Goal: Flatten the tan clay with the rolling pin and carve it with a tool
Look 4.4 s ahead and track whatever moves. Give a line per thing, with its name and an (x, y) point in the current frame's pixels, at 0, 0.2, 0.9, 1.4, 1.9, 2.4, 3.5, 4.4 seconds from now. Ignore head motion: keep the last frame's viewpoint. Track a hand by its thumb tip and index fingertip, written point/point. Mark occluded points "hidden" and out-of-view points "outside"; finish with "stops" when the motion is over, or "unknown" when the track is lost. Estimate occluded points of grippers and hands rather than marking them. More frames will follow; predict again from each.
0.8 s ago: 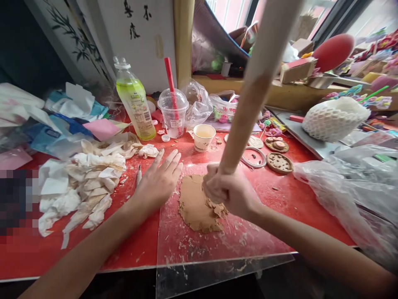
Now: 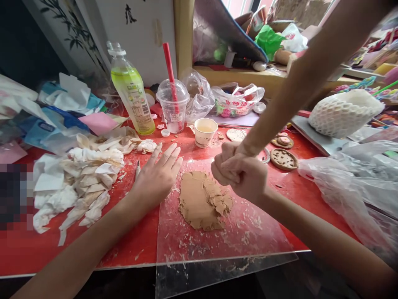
wooden rolling pin: (302, 83) (235, 86) (202, 168) (204, 198) (205, 197) (205, 185) (204, 185) (211, 202)
left hand: (174, 171)/(182, 160) (173, 171)/(182, 160) (168, 172)/(179, 143) (185, 214)/(186, 188) (184, 216)/(185, 185) (183, 196)/(179, 170) (180, 189)/(178, 169) (200, 209)/(196, 179)
right hand: (215, 181)/(227, 182) (209, 173)/(221, 174) (229, 180)/(243, 181) (232, 220)/(230, 177) (231, 214)/(231, 175) (229, 194)/(230, 162) (228, 197)/(227, 163) (229, 219)/(232, 177)

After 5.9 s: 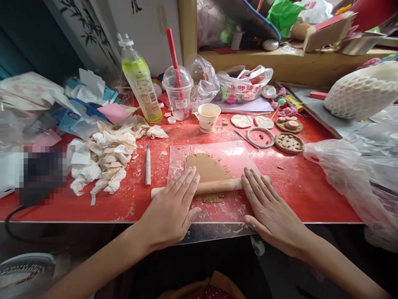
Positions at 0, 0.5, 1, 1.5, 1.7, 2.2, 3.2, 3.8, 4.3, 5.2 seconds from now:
wooden rolling pin: (211, 187) (205, 159) (203, 153) (207, 167) (210, 176) (208, 166) (207, 167) (212, 187) (208, 166) (210, 170)
left hand: (198, 204)/(198, 175) (191, 143)/(190, 124) (193, 127)/(192, 102) (191, 158)/(189, 138) (193, 181)/(190, 157) (189, 161)/(187, 142) (190, 165)/(189, 147) (185, 216)/(193, 189) (191, 165)/(189, 144) (189, 175)/(189, 155)
right hand: (237, 212)/(240, 174) (220, 146)/(223, 125) (220, 133)/(226, 109) (226, 172)/(229, 139) (233, 197)/(234, 161) (226, 166)/(227, 139) (231, 165)/(230, 142) (260, 218)/(247, 188) (231, 160)/(230, 140) (236, 172)/(234, 147)

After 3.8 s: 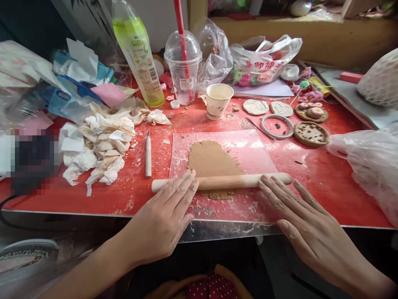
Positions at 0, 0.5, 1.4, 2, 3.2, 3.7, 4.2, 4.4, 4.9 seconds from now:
wooden rolling pin: (221, 182) (217, 158) (219, 163) (223, 168) (222, 171) (223, 169) (213, 145) (214, 148) (220, 170)
left hand: (190, 213)/(199, 184) (197, 156)/(195, 133) (194, 168)/(195, 144) (196, 193)/(196, 159) (188, 193)/(196, 169) (191, 190)/(197, 162) (189, 133)/(192, 116) (190, 139)/(192, 123) (187, 186)/(196, 164)
right hand: (277, 220)/(263, 185) (244, 152)/(243, 129) (250, 166)/(248, 137) (254, 188)/(258, 150) (270, 197)/(261, 166) (267, 186)/(257, 158) (239, 132)/(238, 111) (242, 141)/(241, 117) (258, 200)/(257, 163)

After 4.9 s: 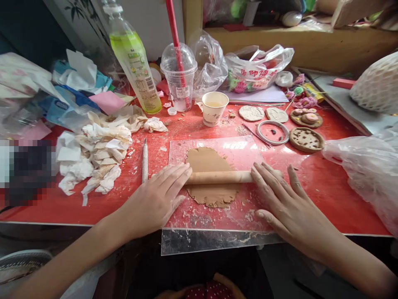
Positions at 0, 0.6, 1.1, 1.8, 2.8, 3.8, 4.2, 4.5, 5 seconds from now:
wooden rolling pin: (216, 178) (217, 199) (218, 210) (216, 197) (217, 177) (213, 159) (209, 153) (210, 150) (209, 147)
clear plastic sheet: (225, 194) (225, 194) (225, 194) (225, 194) (227, 187) (224, 178) stops
left hand: (183, 195)/(192, 172) (167, 210)/(191, 194) (176, 219)/(195, 204) (213, 187)/(212, 160) (202, 159)/(205, 140) (199, 124)/(205, 112) (189, 111)/(196, 104) (193, 112)/(200, 104) (196, 111)/(201, 108)
right hand: (254, 209)/(252, 171) (258, 211)/(254, 184) (239, 213)/(239, 175) (233, 187)/(233, 152) (229, 152)/(236, 125) (246, 112)/(260, 78) (246, 99)/(239, 106) (240, 95)/(235, 102) (233, 93)/(230, 99)

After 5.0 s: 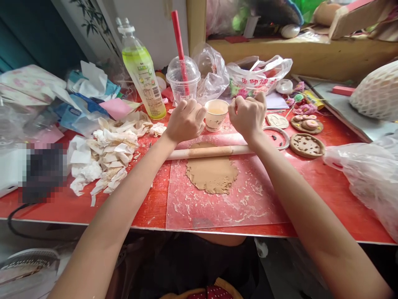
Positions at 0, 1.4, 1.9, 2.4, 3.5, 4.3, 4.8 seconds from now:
wooden rolling pin: (211, 152) (217, 182) (217, 169) (219, 191) (211, 155) (217, 175) (218, 175)
left hand: (199, 118)/(203, 114) (217, 169)/(213, 146) (214, 147)/(213, 125) (215, 189)/(216, 166) (198, 118)/(195, 126) (196, 151)/(197, 147) (196, 152)/(201, 144)
right hand: (234, 101)/(231, 106) (240, 160)/(252, 137) (234, 139)/(248, 118) (241, 181)/(248, 151) (237, 101)/(233, 108) (240, 155)/(246, 136) (243, 155)/(247, 137)

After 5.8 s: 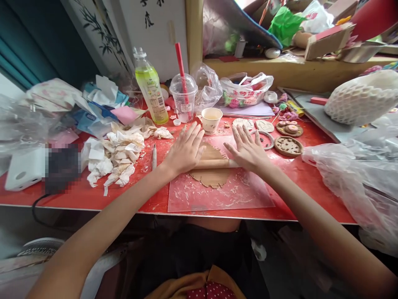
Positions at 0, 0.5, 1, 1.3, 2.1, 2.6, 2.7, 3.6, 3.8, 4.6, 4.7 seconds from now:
wooden rolling pin: (211, 164) (209, 156) (209, 157) (209, 158) (209, 171) (211, 166) (211, 165) (210, 161) (210, 168) (212, 184) (211, 177)
tan clay slab: (210, 168) (210, 168) (210, 168) (210, 168) (211, 179) (211, 175) stops
clear plastic sheet: (218, 174) (218, 174) (218, 174) (218, 174) (220, 190) stops
left hand: (205, 148)/(205, 132) (198, 134)/(193, 140) (198, 137)/(194, 144) (197, 139)/(196, 143) (189, 151)/(197, 145) (197, 145)/(198, 143) (195, 140)/(193, 142) (194, 132)/(192, 137) (196, 141)/(194, 144) (206, 185)/(210, 165) (204, 170)/(206, 152)
right hand: (225, 144)/(234, 127) (225, 129)/(228, 117) (230, 139)/(222, 133) (229, 138)/(225, 137) (230, 144)/(228, 141) (235, 133)/(234, 129) (235, 129)/(235, 131) (226, 128)/(228, 129) (226, 138)/(231, 128) (232, 180)/(238, 151) (228, 164)/(234, 138)

